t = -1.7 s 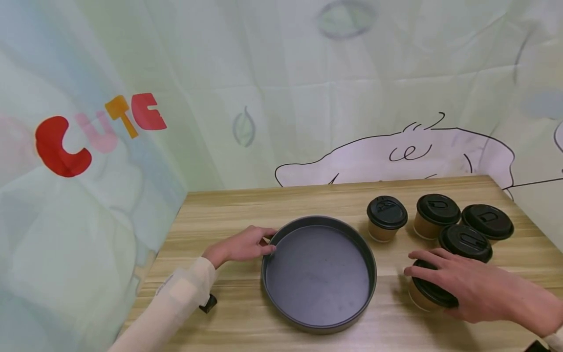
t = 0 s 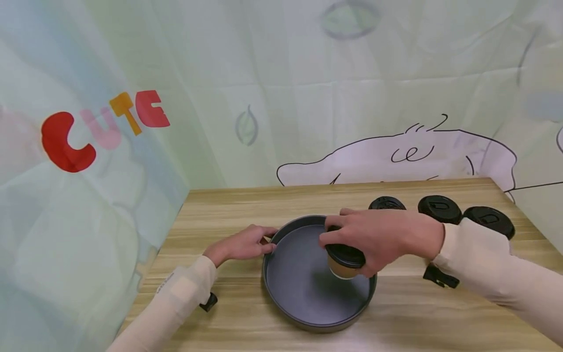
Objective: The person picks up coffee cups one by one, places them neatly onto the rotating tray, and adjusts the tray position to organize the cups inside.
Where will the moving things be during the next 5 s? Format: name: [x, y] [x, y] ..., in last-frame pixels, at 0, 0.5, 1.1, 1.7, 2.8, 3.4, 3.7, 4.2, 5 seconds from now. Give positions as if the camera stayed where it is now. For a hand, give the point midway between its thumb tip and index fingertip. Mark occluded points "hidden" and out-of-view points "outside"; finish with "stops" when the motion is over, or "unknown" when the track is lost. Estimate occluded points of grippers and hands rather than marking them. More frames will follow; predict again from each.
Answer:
brown coffee cup with black lid: [347, 254] [317, 264] [294, 271] [283, 276] stops
right hand: [329, 261] [300, 270] [280, 279] [270, 288] [268, 292] [265, 296] [267, 289] [282, 272] [315, 236]

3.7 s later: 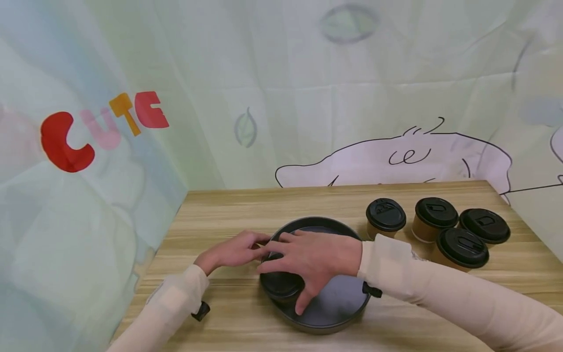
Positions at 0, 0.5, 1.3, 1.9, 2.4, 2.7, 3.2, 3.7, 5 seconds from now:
left hand: [266, 244] [266, 244] [269, 236] [276, 228] [280, 224] [283, 222] [274, 226] [265, 237] [270, 233]
right hand: [266, 290] [281, 273] [314, 237] [336, 219] [345, 216] [351, 214] [354, 215] [349, 214] [335, 231]

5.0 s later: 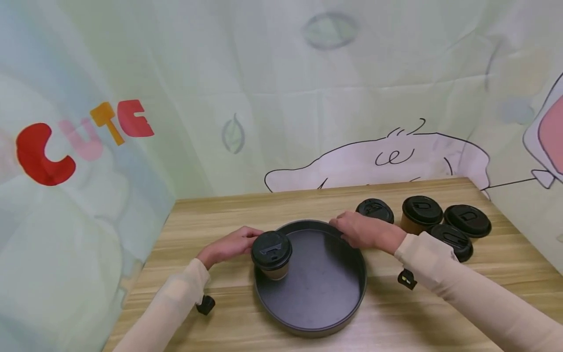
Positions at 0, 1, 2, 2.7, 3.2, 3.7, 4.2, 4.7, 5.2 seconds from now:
brown coffee cup with black lid: [374, 218] hidden [373, 221] [376, 217] [354, 223] [324, 258] [304, 289] [289, 298] [285, 297]
right hand: [326, 233] [321, 220] [353, 224] [358, 219] [338, 224] [310, 261] [289, 295] [277, 306] [271, 307]

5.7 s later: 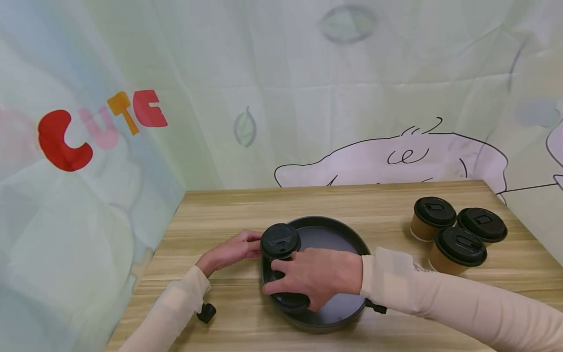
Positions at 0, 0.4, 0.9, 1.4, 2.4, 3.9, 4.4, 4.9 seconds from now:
brown coffee cup with black lid: [291, 291] [291, 291] [293, 290] [280, 268] stops
left hand: [264, 238] [263, 238] [263, 238] [260, 242] [258, 259] [264, 237] [270, 231] [271, 230]
right hand: [276, 299] [277, 299] [276, 304] [290, 246] [324, 223] [342, 237] [348, 243] [349, 244]

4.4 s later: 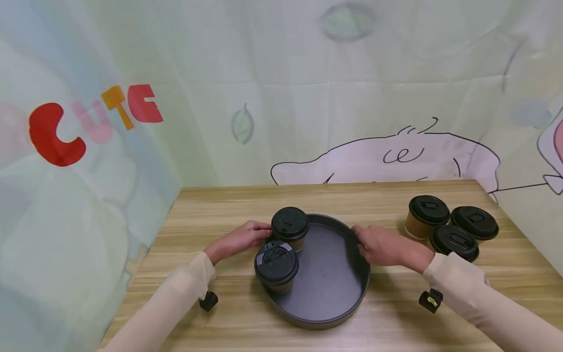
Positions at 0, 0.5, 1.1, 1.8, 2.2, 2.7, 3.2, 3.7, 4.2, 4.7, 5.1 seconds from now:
brown coffee cup with black lid: [451, 248] [451, 248] [451, 248] [451, 248] [451, 248] [447, 251] [446, 256] [444, 261] [427, 256] [395, 240] [364, 247]
right hand: [344, 240] [346, 242] [366, 243] [415, 253] [418, 255] [419, 255] [418, 257] [415, 264] [399, 259] [369, 247] [340, 255]

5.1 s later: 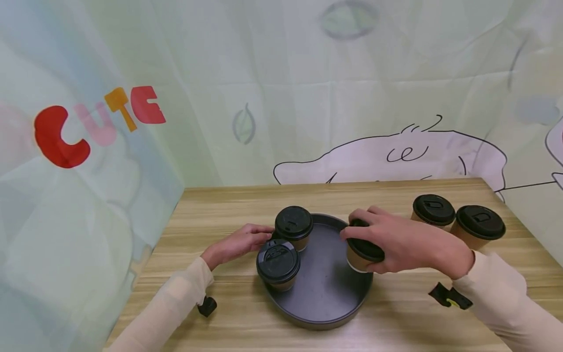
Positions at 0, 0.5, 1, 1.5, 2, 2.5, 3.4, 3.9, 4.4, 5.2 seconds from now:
brown coffee cup with black lid: [366, 247] [336, 267] [323, 282] [318, 287] stops
right hand: [342, 255] [313, 276] [298, 296] [292, 299] [289, 300] [289, 301] [323, 227] [335, 227] [331, 224] [335, 227]

